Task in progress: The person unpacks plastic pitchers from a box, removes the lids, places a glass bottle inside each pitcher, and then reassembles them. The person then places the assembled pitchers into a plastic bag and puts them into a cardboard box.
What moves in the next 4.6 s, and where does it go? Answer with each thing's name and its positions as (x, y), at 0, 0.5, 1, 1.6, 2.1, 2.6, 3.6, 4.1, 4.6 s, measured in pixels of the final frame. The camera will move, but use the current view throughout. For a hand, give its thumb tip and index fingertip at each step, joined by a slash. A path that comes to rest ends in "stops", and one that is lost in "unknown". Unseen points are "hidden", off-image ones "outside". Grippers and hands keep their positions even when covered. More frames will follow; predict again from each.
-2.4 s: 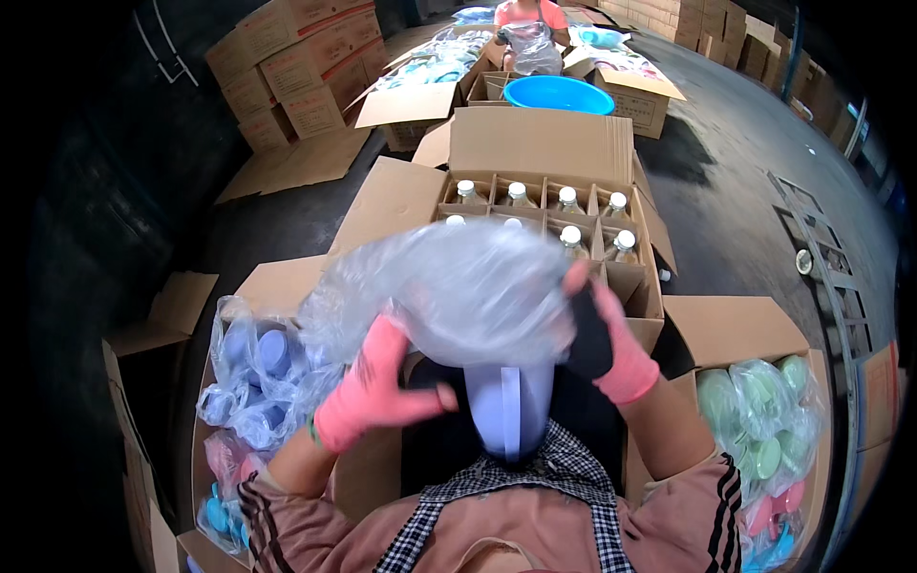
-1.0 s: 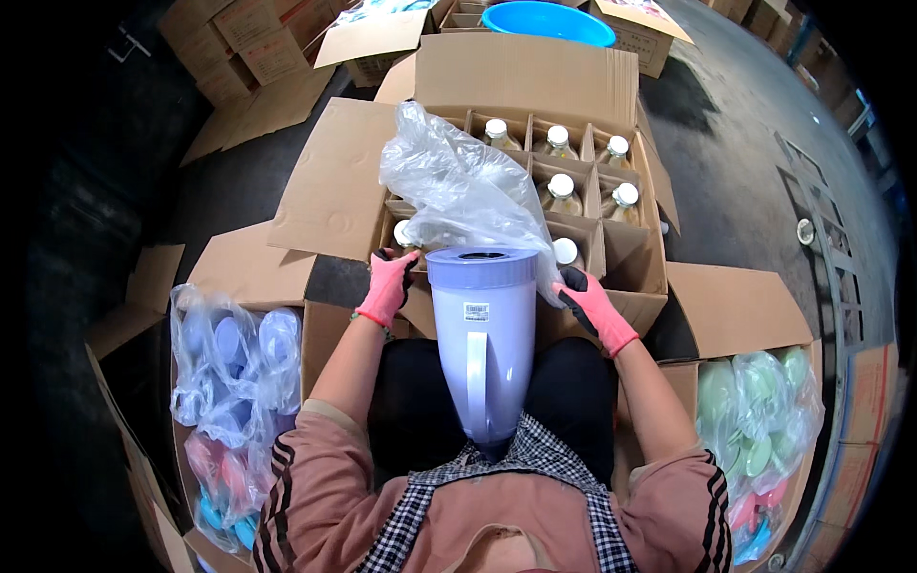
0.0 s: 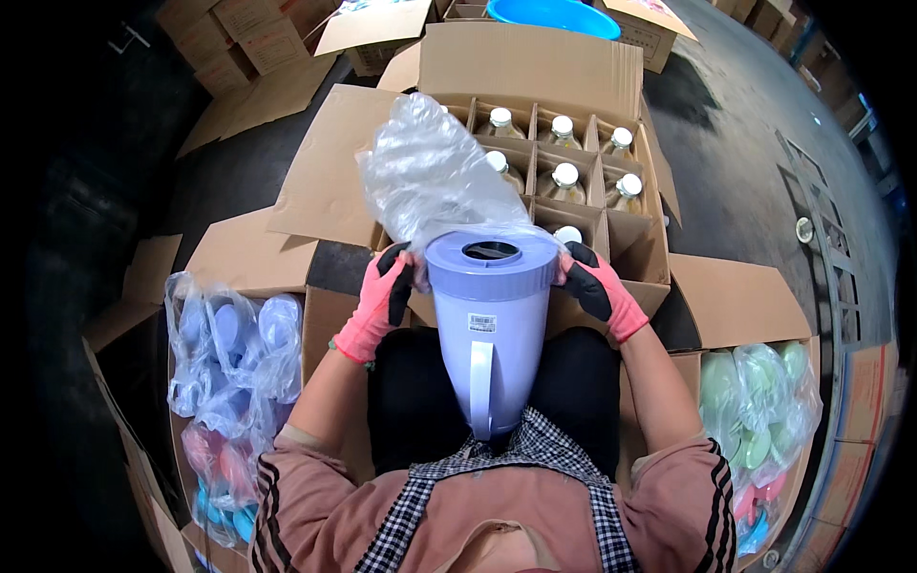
purple plastic pitcher: (489, 337) (487, 327) (429, 291) (442, 260) (487, 246) (405, 327) (411, 344) (459, 327) (482, 276)
clear plastic bag: (437, 179) (436, 260) (420, 229) (470, 220) (656, 273) (505, 381) (442, 372) (485, 339) (538, 297)
green plastic pitcher: (736, 441) (736, 441) (736, 441) (736, 441) (736, 441) (736, 441) (736, 441) (736, 441) (795, 505)
clear plastic bag: (736, 438) (736, 438) (736, 438) (736, 438) (736, 438) (736, 438) (736, 438) (736, 438) (789, 511)
left hand: (405, 250)/(414, 262) (476, 399)/(463, 371) (361, 306)/(374, 313) (396, 398)/(385, 353) (425, 526)/(461, 488) (355, 382)/(343, 338) (295, 366)/(285, 330) (370, 307)/(366, 262) (436, 248)/(424, 172)
right hand: (563, 255)/(558, 268) (545, 323)/(547, 311) (529, 385)/(526, 366) (405, 393)/(395, 368) (627, 240)/(652, 177) (465, 442)/(477, 391) (442, 505)/(426, 431) (686, 471)/(691, 476) unknown

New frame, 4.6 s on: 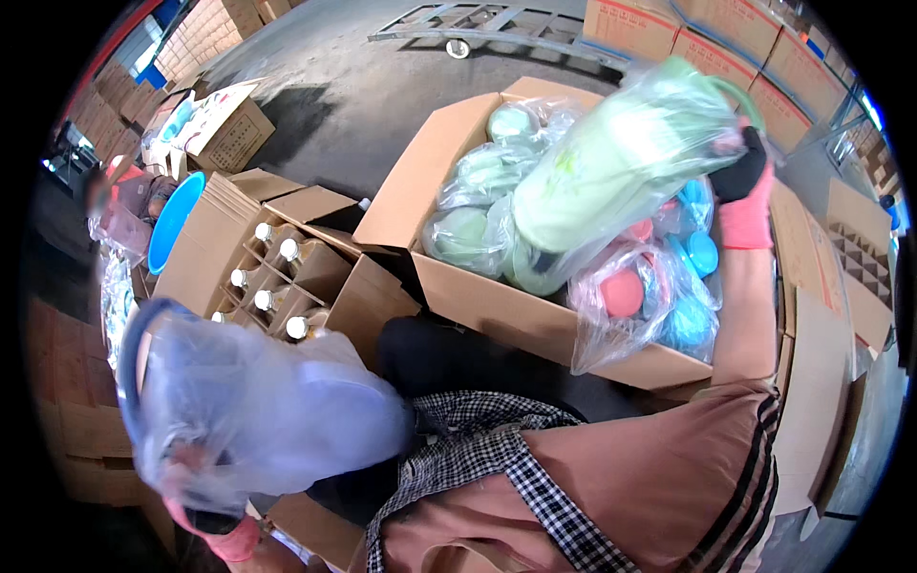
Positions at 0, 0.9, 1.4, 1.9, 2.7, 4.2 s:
purple plastic pitcher: (272, 415) (570, 168) (377, 230) (235, 401) (398, 181) (533, 267)
clear plastic bag: (251, 408) (542, 156) (337, 234) (206, 390) (357, 171) (533, 258)
green plastic pitcher: (623, 160) (735, 187) (717, 215) (712, 222) stops
clear plastic bag: (630, 169) (743, 194) (723, 225) (716, 231) stops
left hand: (190, 453)/(167, 437) (487, 94)/(456, 39) (208, 291)/(143, 255) (169, 414)/(133, 391) (330, 105)/(309, 49) (528, 325)/(534, 314)
right hand: (742, 127)/(727, 114) (787, 252)/(789, 245) (705, 299)/(705, 300) (596, 293)/(613, 288) (439, 283)/(451, 263) (549, 260)/(561, 244)

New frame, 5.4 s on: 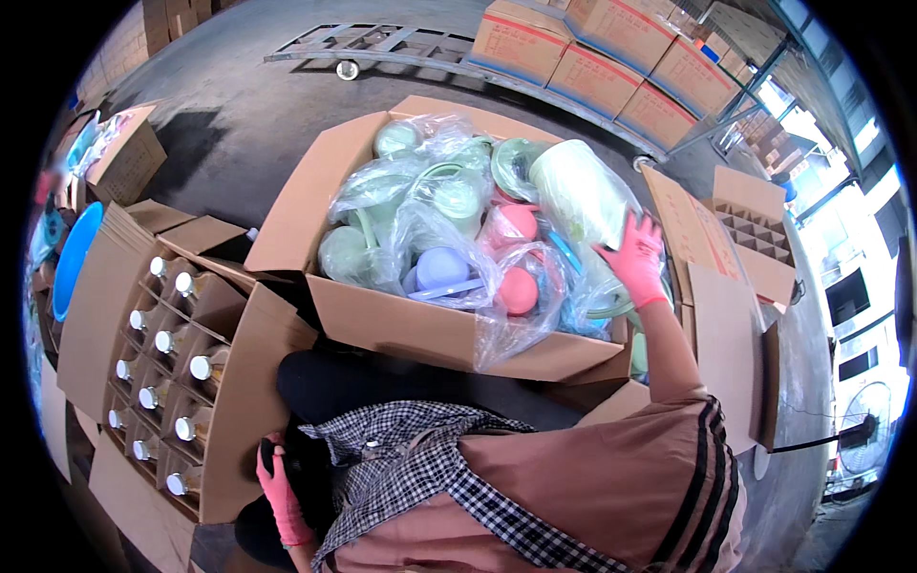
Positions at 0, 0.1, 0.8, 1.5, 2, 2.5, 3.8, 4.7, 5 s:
green plastic pitcher: (587, 215) (595, 220) (376, 237) (280, 500) (214, 417) (249, 416) (261, 470) (198, 421) (266, 469)
clear plastic bag: (592, 225) (599, 230) (400, 227) (258, 479) (223, 402) (257, 443) (256, 538) outside outside
round green lid with black center: hidden hidden hidden hidden hidden hidden hidden (259, 570) outside
left hand: (274, 447)/(274, 438) (283, 445)/(283, 435) (339, 431)/(283, 392) (224, 427)/(189, 416) (249, 502)/(235, 496) (316, 492)/(281, 487) outside/(224, 572) outside outside
right hand: (601, 247)/(634, 209) (625, 271)/(650, 239) (467, 145)/(449, 145) (217, 461)/(196, 399) (312, 467)/(285, 392) (285, 318)/(272, 298) (279, 382)/(262, 351) (276, 424)/(259, 384) (311, 478)/(306, 462)

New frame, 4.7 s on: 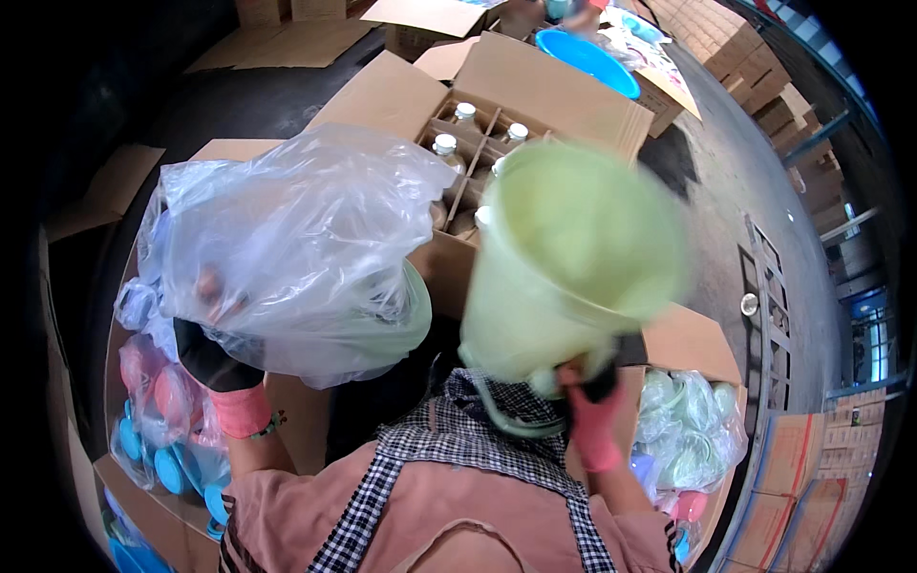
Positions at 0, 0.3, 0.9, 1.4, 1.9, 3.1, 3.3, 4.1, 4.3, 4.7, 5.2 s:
green plastic pitcher: (559, 279) (476, 328) (489, 320) stops
clear plastic bag: (301, 251) (276, 252) (520, 339) (507, 371) (537, 401) (589, 376) (566, 347) (494, 492) (252, 337) (343, 228) (347, 262)
round green lid with black center: (375, 315) (358, 337) (374, 353) (393, 383) (415, 377) hidden hidden (426, 394) (434, 400) (449, 388) (521, 351)
left hand: (179, 310)/(195, 274) (160, 352)/(164, 297) (462, 448)/(480, 376) (370, 417)/(358, 354) (407, 492)/(375, 421) (455, 463)/(445, 294) (392, 440)/(397, 381) (498, 360)/(499, 248) unknown
right hand: (566, 374)/(594, 352) (472, 379)/(484, 371) (595, 391)/(606, 362) (582, 401)/(576, 390) (579, 402)/(577, 382) (533, 403)/(502, 386) (557, 395)/(524, 375) (497, 372)/(452, 369) (469, 431)/(444, 380) (475, 432)/(455, 384) (601, 386)/(563, 350)

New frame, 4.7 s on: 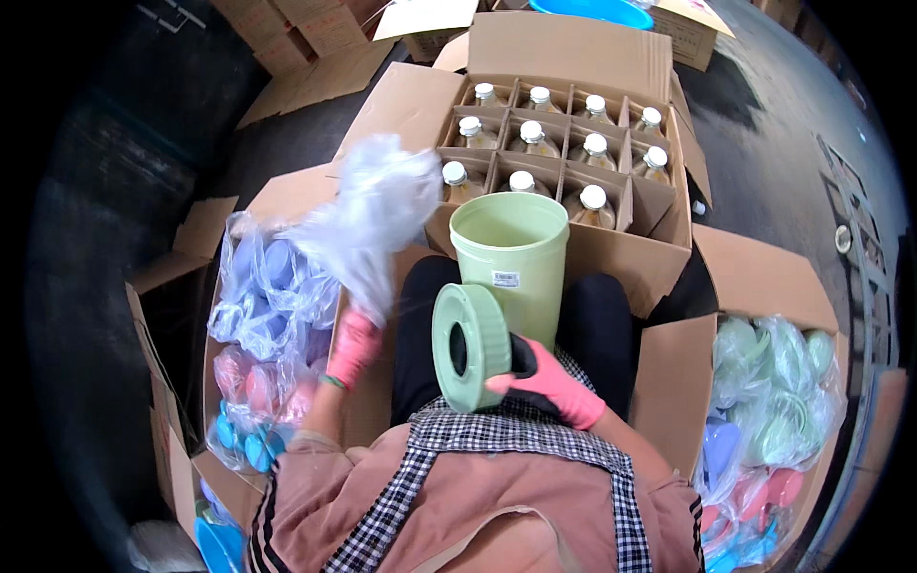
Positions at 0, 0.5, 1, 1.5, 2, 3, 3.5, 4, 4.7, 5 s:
clear plastic bag: (370, 222) (380, 250) stops
round green lid with black center: (467, 348) (540, 303) (455, 278) (414, 196) (437, 134) (464, 158) (423, 171) (396, 178) (412, 212) (406, 220)
silvery glass bottle with white cap: (593, 208) (593, 208) (593, 208) (593, 208) (592, 206) (589, 204) (605, 175) (556, 70) (529, 175) (523, 205)
left hand: (374, 317)/(380, 303) (398, 384)/(393, 387) (476, 374)/(456, 289) (420, 284)/(392, 222) (424, 184)/(416, 165) (437, 195)/(440, 182) (428, 185)/(441, 171) (401, 149)/(429, 123) (413, 174)/(464, 179) (413, 184)/(462, 186)
right hand: (491, 390)/(480, 345) (625, 332)/(589, 297) (497, 297)/(490, 257) (445, 233)/(462, 241) (554, 106)/(531, 160) (577, 216)/(595, 183) (613, 148)/(634, 130) (704, 141)/(684, 143) (561, 178)/(579, 152) (541, 232)/(559, 199)

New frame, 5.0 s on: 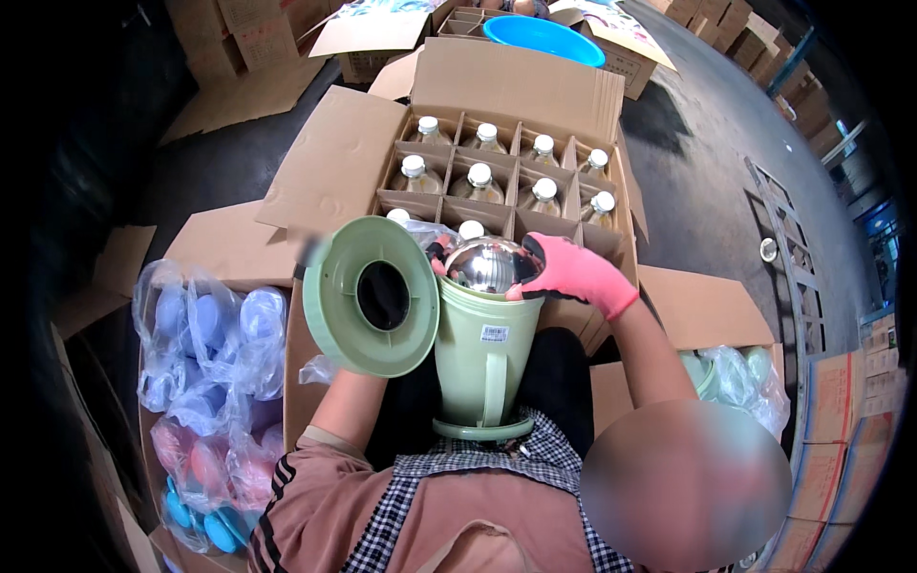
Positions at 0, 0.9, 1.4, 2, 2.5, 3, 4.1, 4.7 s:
round green lid with black center: (375, 297) (493, 260) (497, 277) (483, 278) (489, 283) (492, 288) (488, 284) (504, 282)
silvery glass bottle with white cap: (491, 269) (489, 299) (489, 299) (489, 299) hidden hidden hidden hidden
left hand: (382, 254)/(439, 257) (431, 236)/(449, 235) (439, 278)/(449, 255) (443, 291)/(420, 223) (458, 328)/(439, 272) (445, 354)/(444, 283) (427, 260)/(443, 251) (457, 271)/(443, 246)
right hand: (513, 300)/(524, 260) (563, 211)/(523, 218) (557, 236)/(520, 241) (539, 244)/(513, 242) (539, 265)/(518, 251) (532, 349)/(541, 297) (564, 244)/(532, 248) (564, 246)/(541, 246)

